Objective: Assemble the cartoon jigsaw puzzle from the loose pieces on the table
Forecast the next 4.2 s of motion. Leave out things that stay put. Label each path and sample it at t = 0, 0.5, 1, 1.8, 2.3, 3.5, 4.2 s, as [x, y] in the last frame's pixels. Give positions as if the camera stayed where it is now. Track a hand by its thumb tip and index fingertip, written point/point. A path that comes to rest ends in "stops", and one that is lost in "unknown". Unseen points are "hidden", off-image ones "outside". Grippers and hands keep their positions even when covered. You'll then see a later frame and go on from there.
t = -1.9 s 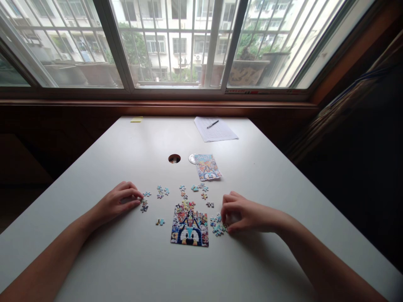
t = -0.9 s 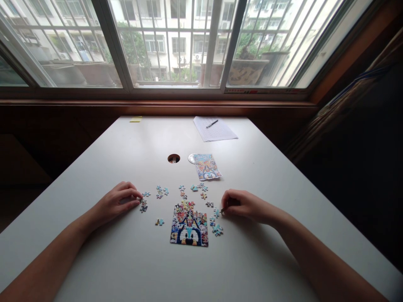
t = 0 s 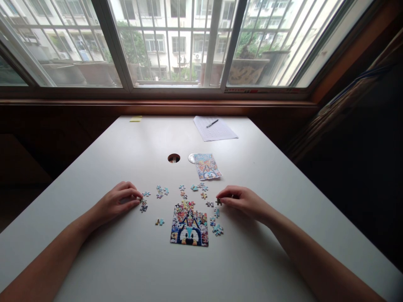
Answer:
dark puzzle piece: [144, 208] [144, 208] [144, 208] [150, 208] stops
left hand: [138, 202]/[142, 198] [138, 202]/[142, 198] [138, 202]/[143, 198] [146, 208]/[151, 206] [148, 210]/[151, 205] [138, 201]/[144, 199] [138, 201]/[144, 199]

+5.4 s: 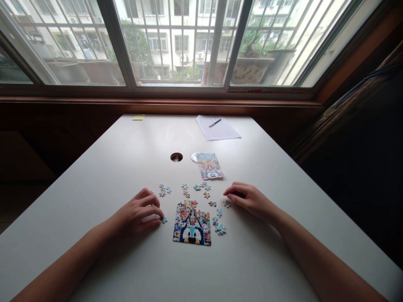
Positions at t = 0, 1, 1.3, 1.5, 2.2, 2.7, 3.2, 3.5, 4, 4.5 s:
right hand: [229, 196]/[225, 197] [229, 196]/[224, 197] [229, 196]/[224, 197] [229, 196]/[224, 197] [229, 196]/[224, 197] [229, 196]/[224, 197] [229, 196]/[225, 198] [229, 196]/[225, 197] [228, 202]/[224, 203] [224, 236]/[221, 229]

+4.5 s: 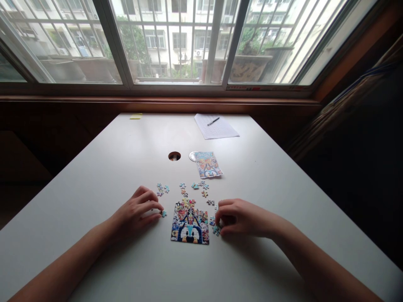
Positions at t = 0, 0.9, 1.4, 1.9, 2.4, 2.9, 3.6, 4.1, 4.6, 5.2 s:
left hand: [158, 213]/[163, 211] [152, 204]/[157, 202] [149, 195]/[155, 190] [148, 195]/[155, 189] [149, 194]/[155, 189] [149, 194]/[155, 189] [146, 192]/[154, 189] [147, 193]/[154, 189] [144, 190]/[151, 186] [140, 184]/[145, 181]
right hand: [222, 235]/[219, 228] [227, 208]/[225, 210] [219, 200]/[210, 192] [216, 200]/[208, 190] [216, 199]/[208, 189] [216, 200]/[208, 190] [215, 201]/[207, 190] [205, 212]/[197, 193] [207, 213]/[198, 196] [209, 212]/[199, 196]

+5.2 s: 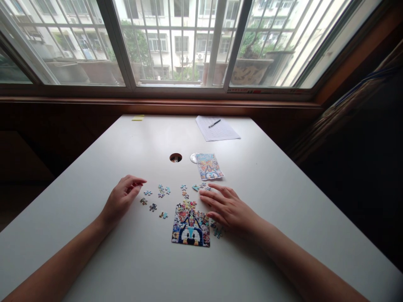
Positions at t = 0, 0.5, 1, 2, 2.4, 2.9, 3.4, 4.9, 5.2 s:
colorful edge puzzle piece: [144, 201] [144, 201] [146, 202] [156, 196] [174, 197] [179, 202] [178, 203] [178, 203] [180, 208]
left hand: [141, 185]/[146, 183] [139, 199]/[144, 196] [142, 200]/[145, 199] [155, 195]/[152, 196] [172, 196]/[170, 196] [177, 198]/[177, 200] [177, 199]/[178, 201] [170, 204]/[180, 200] [163, 195]/[170, 195]
right hand: [209, 214]/[200, 198] [213, 210]/[203, 197] [214, 209]/[205, 197] [213, 210]/[205, 198] [213, 212]/[205, 199] [213, 212]/[205, 200] [213, 213]/[204, 200] [210, 236]/[198, 221] [214, 235]/[198, 223]

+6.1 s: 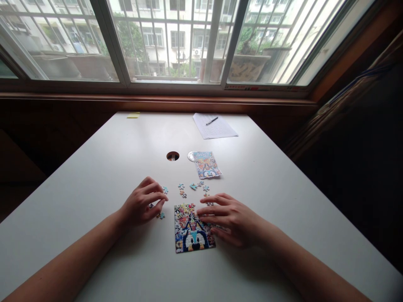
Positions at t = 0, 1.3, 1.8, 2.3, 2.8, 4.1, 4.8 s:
left hand: [163, 200]/[169, 202] [164, 203]/[169, 204] [164, 203]/[170, 204] [164, 208]/[175, 206] [164, 211]/[178, 210] [164, 210]/[178, 210] [148, 178]/[155, 174]
right hand: [214, 231]/[198, 221] [214, 232]/[198, 221] [214, 230]/[198, 221] [214, 230]/[198, 221] [213, 230]/[198, 220] [214, 229]/[199, 219] [229, 187]/[222, 184]

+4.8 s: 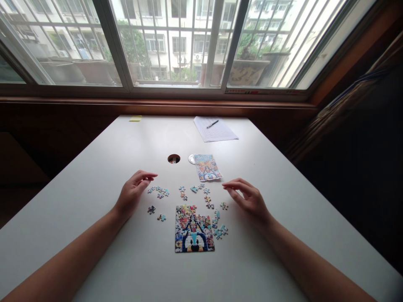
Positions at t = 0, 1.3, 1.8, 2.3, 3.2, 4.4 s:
pink and blue puzzle piece: [160, 195] [160, 195] [161, 196] [164, 198] [173, 198] [177, 197]
left hand: [149, 180]/[156, 177] [154, 189]/[160, 188] [158, 195]/[160, 195] [161, 197]/[162, 197] [170, 199]/[170, 199] [177, 191]/[181, 191]

